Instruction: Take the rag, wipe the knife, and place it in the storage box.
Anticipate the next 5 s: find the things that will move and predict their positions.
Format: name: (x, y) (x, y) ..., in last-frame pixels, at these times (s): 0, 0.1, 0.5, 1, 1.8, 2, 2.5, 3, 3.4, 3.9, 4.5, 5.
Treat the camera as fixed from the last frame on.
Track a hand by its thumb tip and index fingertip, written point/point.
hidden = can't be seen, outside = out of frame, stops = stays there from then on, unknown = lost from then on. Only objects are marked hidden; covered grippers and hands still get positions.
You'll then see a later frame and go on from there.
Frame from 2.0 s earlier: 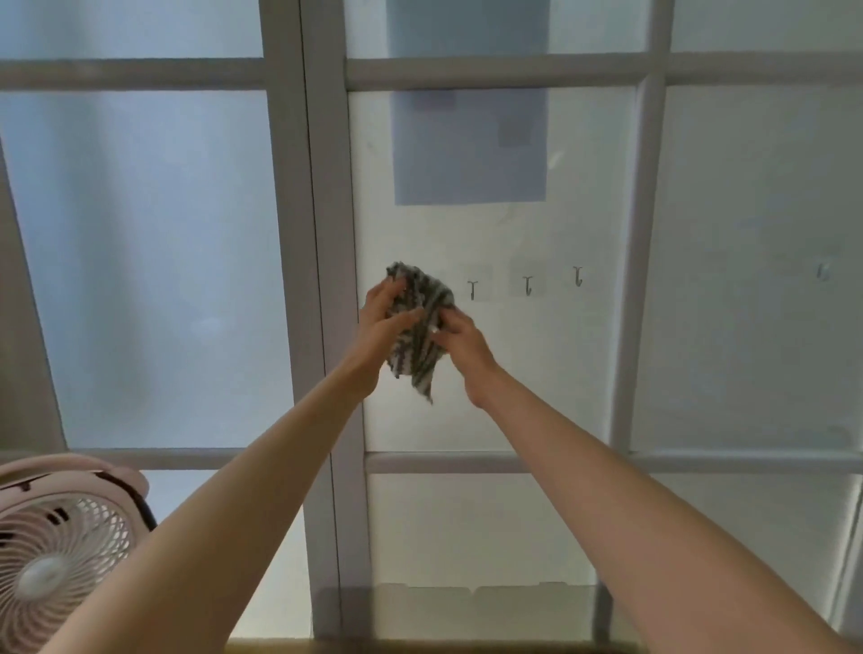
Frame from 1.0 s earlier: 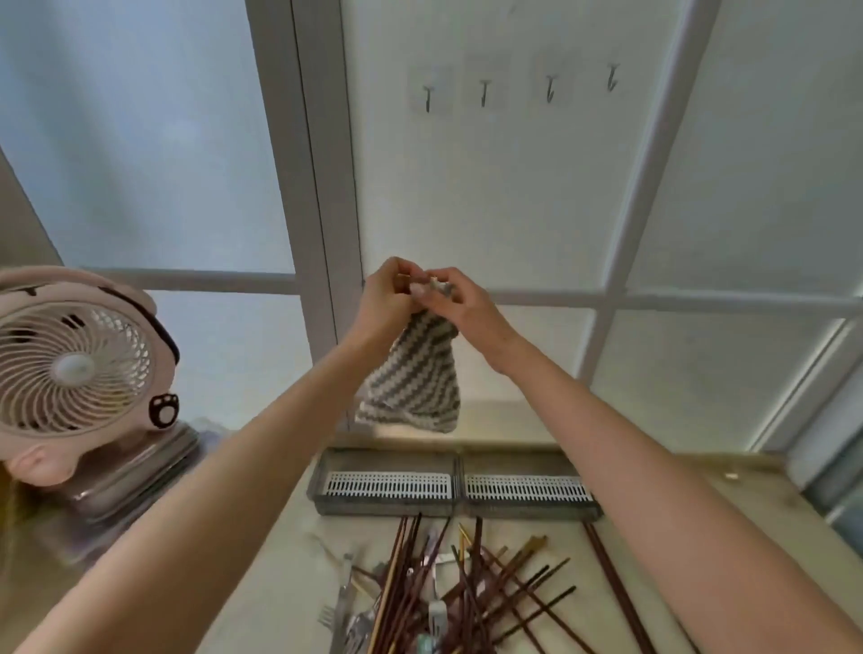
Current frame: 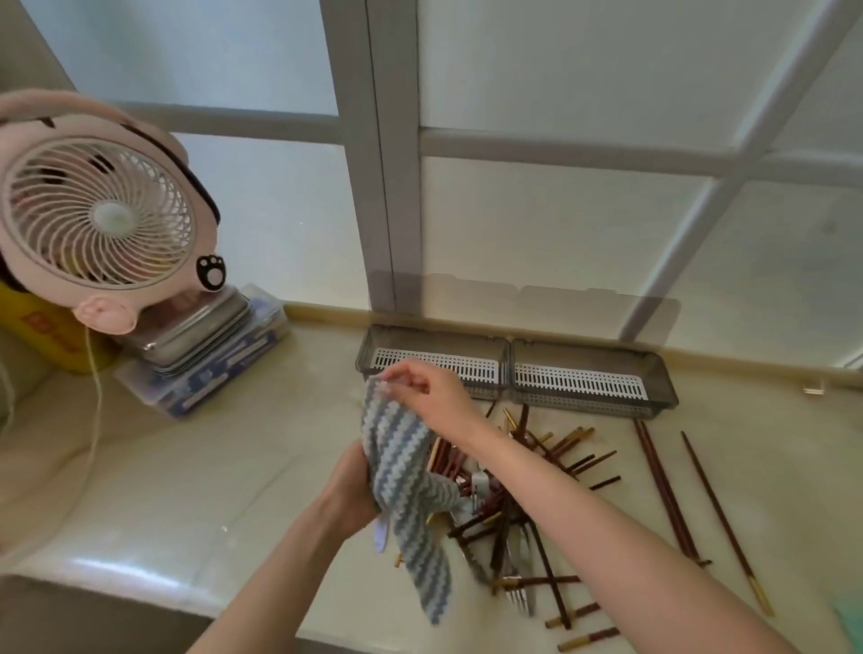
striped gray and white rag: (405, 485) (367, 483) (311, 514) (345, 462) (426, 420) (428, 426) (384, 387) (416, 418) (405, 407) (411, 410) (413, 457) (374, 436)
steel table knife: (384, 488) (383, 490) (380, 497) (383, 415) (428, 425) (433, 428) (460, 405) (440, 379) (401, 391) (383, 362) (409, 360) (445, 366)
left hand: (388, 424)/(418, 430) (369, 414)/(394, 436) (282, 471)/(300, 475) (350, 423)/(361, 441) (423, 411)/(436, 409) (420, 408)/(427, 410) (394, 363)/(395, 377) (391, 394)/(420, 377) (392, 389)/(402, 387) (399, 388)/(410, 386) (408, 418)/(416, 424) (354, 419)/(368, 420)
right hand: (383, 383)/(381, 384) (394, 388)/(384, 384) (388, 446)/(382, 449) (391, 445)/(397, 437) (431, 441)/(433, 442) (436, 448)/(440, 447) (460, 424)/(469, 430) (441, 388)/(443, 397) (413, 410)/(405, 403) (423, 418)/(428, 411) (411, 384)/(407, 388) (455, 365)/(463, 359)

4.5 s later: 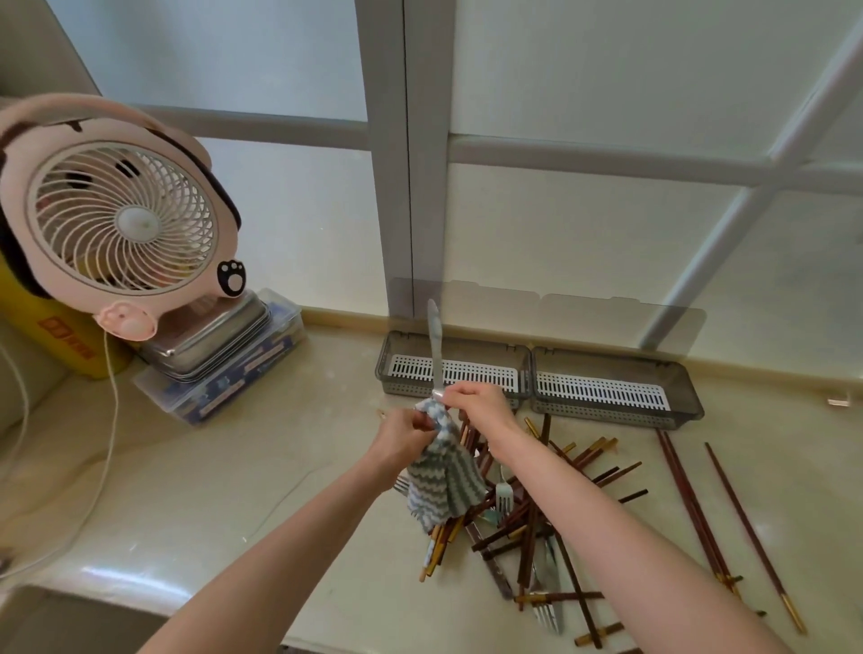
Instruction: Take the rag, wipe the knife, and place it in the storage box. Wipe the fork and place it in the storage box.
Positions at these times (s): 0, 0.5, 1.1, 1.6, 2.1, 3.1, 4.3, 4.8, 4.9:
striped gray and white rag: (442, 469) (400, 447) (384, 450) (399, 440) (382, 456) (395, 477) (419, 445) (425, 435) (419, 427)
steel table knife: (438, 371) (468, 375) (444, 373) (434, 372) (448, 364) stops
slim steel fork: hidden hidden hidden hidden hidden (502, 554) (448, 445) stops
left hand: (436, 430)/(444, 436) (379, 429)/(394, 431) (361, 426)/(375, 423) (380, 412)/(395, 412) (357, 440)/(369, 439) (384, 462)/(399, 461) (428, 433)/(425, 423) (430, 411)/(425, 411) (415, 393)/(411, 395)
right hand: (439, 395)/(434, 398) (477, 374)/(484, 367) (507, 394)/(498, 388) (445, 377)/(442, 396) (467, 472)/(468, 483) (503, 569)/(501, 559) (440, 453)/(445, 449) (444, 448)/(446, 452) (449, 449)/(450, 453)

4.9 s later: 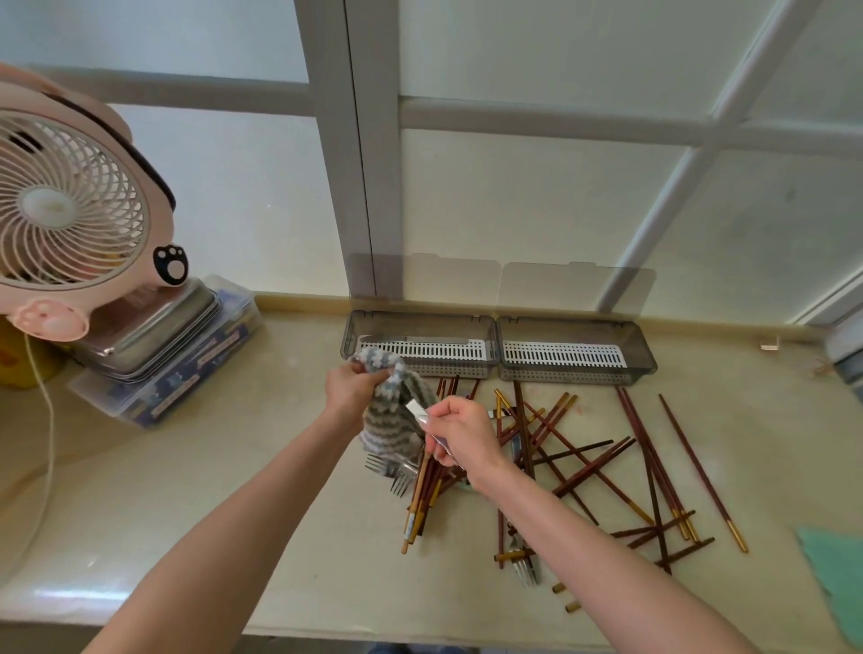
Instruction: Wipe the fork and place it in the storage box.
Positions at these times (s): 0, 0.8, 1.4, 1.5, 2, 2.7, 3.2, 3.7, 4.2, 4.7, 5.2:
striped gray and white rag: (391, 405) (397, 380) (414, 409) (418, 413) (351, 427) (341, 442) (355, 442) (367, 430) (370, 428) (356, 388) (360, 393)
slim steel fork: (423, 419) (396, 364) (420, 328) (424, 312) (431, 354) (419, 368) stops
pink-handled fork: hidden hidden hidden hidden hidden hidden (438, 444) (418, 388) (403, 430) (409, 408) (367, 389)
left hand: (384, 371)/(380, 373) (393, 367)/(406, 375) (420, 377)/(415, 392) (413, 375)/(408, 388) (334, 400)/(340, 402) (323, 416)/(334, 418) (338, 419)/(350, 418) (350, 408)/(366, 406) (372, 385)/(372, 396) (356, 387)/(367, 387) (357, 382)/(367, 383)
right hand: (423, 423)/(425, 427) (401, 408)/(397, 390) (409, 331)/(406, 345) (422, 314)/(416, 325) (429, 352)/(427, 357) (443, 409)/(428, 416) (434, 435)/(423, 432) (411, 398)/(418, 398) (383, 416)/(389, 422) (394, 397)/(401, 403) (395, 431)/(384, 410)

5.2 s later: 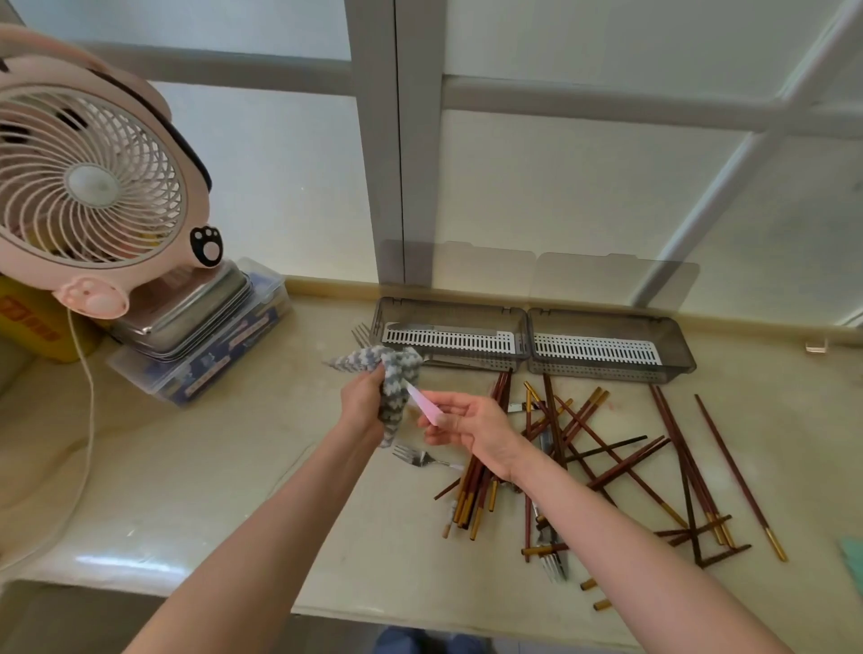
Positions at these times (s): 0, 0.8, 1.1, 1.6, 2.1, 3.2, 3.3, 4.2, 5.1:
striped gray and white rag: (391, 380) (413, 407) (392, 417) (400, 423) (411, 410) (409, 395) (398, 376) (428, 396) (391, 412)
pink-handled fork: (401, 378) (454, 294) (456, 327) (463, 331) stops
flat-handled steel fork: hidden (486, 408) (486, 408) (492, 408) (466, 363) (418, 379) (411, 372) (417, 331) (447, 333)
left hand: (388, 369)/(398, 370) (399, 382)/(408, 387) (379, 388)/(388, 389) (390, 399)/(400, 400) (397, 388)/(411, 389) (399, 367)/(408, 366) (397, 363)/(407, 362) (426, 374)/(430, 385) (371, 388)/(381, 389)
right hand: (428, 420)/(416, 399) (456, 307)/(450, 306) (450, 345)/(454, 348) (494, 404)/(488, 386) (458, 364)/(463, 361) (427, 418)/(414, 381) (433, 418)/(416, 382) (444, 339)/(458, 347) (452, 338)/(448, 341)

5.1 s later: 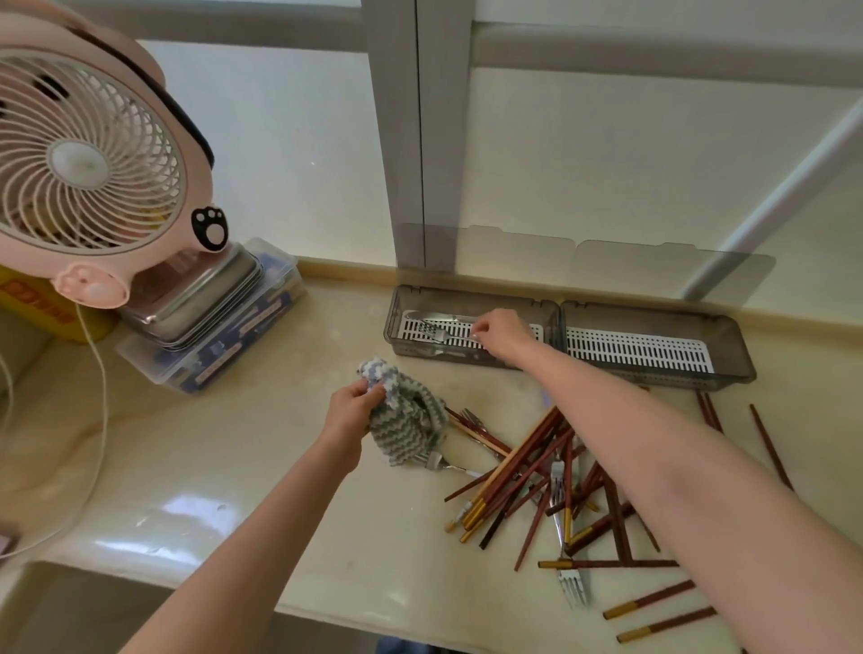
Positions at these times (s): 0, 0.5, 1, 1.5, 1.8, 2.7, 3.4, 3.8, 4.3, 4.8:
striped gray and white rag: (405, 415) (414, 415) (418, 416) (427, 410) (434, 407) (457, 387) (433, 368) (436, 402) (428, 402) (420, 409)
patterned steel fork: (492, 438) (501, 445) (503, 445) (501, 387) (469, 408) (467, 367) (429, 338) (422, 344) (455, 316) (486, 328)
left hand: (383, 389)/(394, 390) (402, 379)/(412, 386) (406, 382)/(416, 386) (418, 383)/(428, 386) (432, 382)/(443, 379) (449, 362)/(462, 361) (431, 341)/(440, 341) (448, 376)/(454, 376) (438, 364)/(440, 370) (409, 387)/(420, 387)
right hand: (475, 332)/(470, 334) (505, 423)/(499, 429) (486, 444)/(500, 438) (496, 380)/(502, 380) (447, 389)/(448, 386) (464, 359)/(464, 360) (459, 375)/(454, 362) (452, 376)/(448, 360) (458, 345)/(459, 335) (492, 333)/(485, 326)

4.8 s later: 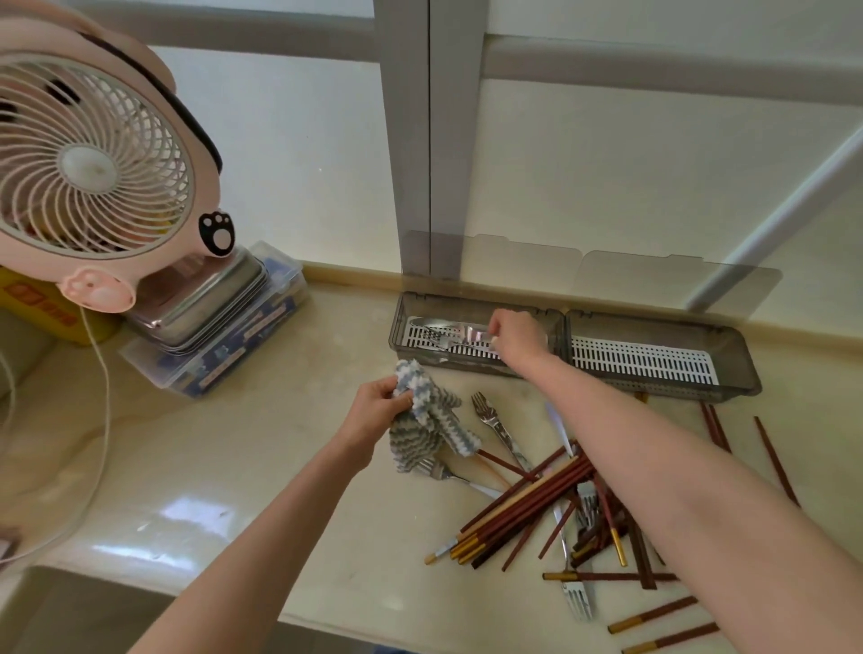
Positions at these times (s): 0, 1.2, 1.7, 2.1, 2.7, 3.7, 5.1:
striped gray and white rag: (425, 418) (445, 395) (434, 397) (459, 405) (442, 393) (434, 447) (389, 415)
patterned steel fork: (492, 337) hidden hidden hidden hidden hidden (470, 341)
patterned steel fork: (504, 434) (477, 390) (473, 423) (472, 397) (437, 364) (461, 356) (473, 344)
white-handled fork: (461, 479) (461, 479) (461, 479) (461, 479) (461, 479) (461, 479) (468, 437)
left hand: (414, 395)/(426, 396) (442, 381)/(454, 373) (427, 367)/(433, 367) (457, 382)/(465, 384) (437, 365)/(443, 366) (435, 418)/(431, 428) (358, 393)/(369, 386)
right hand: (497, 341)/(490, 334) (466, 383)/(472, 376) (460, 414)/(466, 413) (472, 390)/(469, 384) (469, 421)/(468, 393) (452, 368)/(455, 381) (469, 447)/(473, 443)

